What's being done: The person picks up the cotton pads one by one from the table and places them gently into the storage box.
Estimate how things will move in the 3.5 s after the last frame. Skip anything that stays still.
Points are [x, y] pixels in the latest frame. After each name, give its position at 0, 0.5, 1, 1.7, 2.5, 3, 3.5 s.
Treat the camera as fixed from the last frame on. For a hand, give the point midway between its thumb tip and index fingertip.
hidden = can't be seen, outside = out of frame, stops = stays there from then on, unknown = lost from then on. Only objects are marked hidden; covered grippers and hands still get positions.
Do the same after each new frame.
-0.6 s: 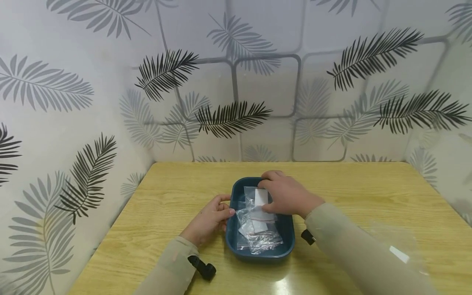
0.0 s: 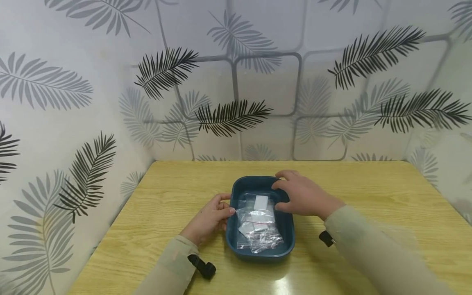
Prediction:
clear plastic bag with white cotton pad: [396, 258] [396, 258] [396, 258] [396, 258] [383, 249] [359, 236] [340, 217]
right hand: [273, 193] [289, 196] [319, 202] [373, 228] [371, 241] [350, 229] [335, 211]

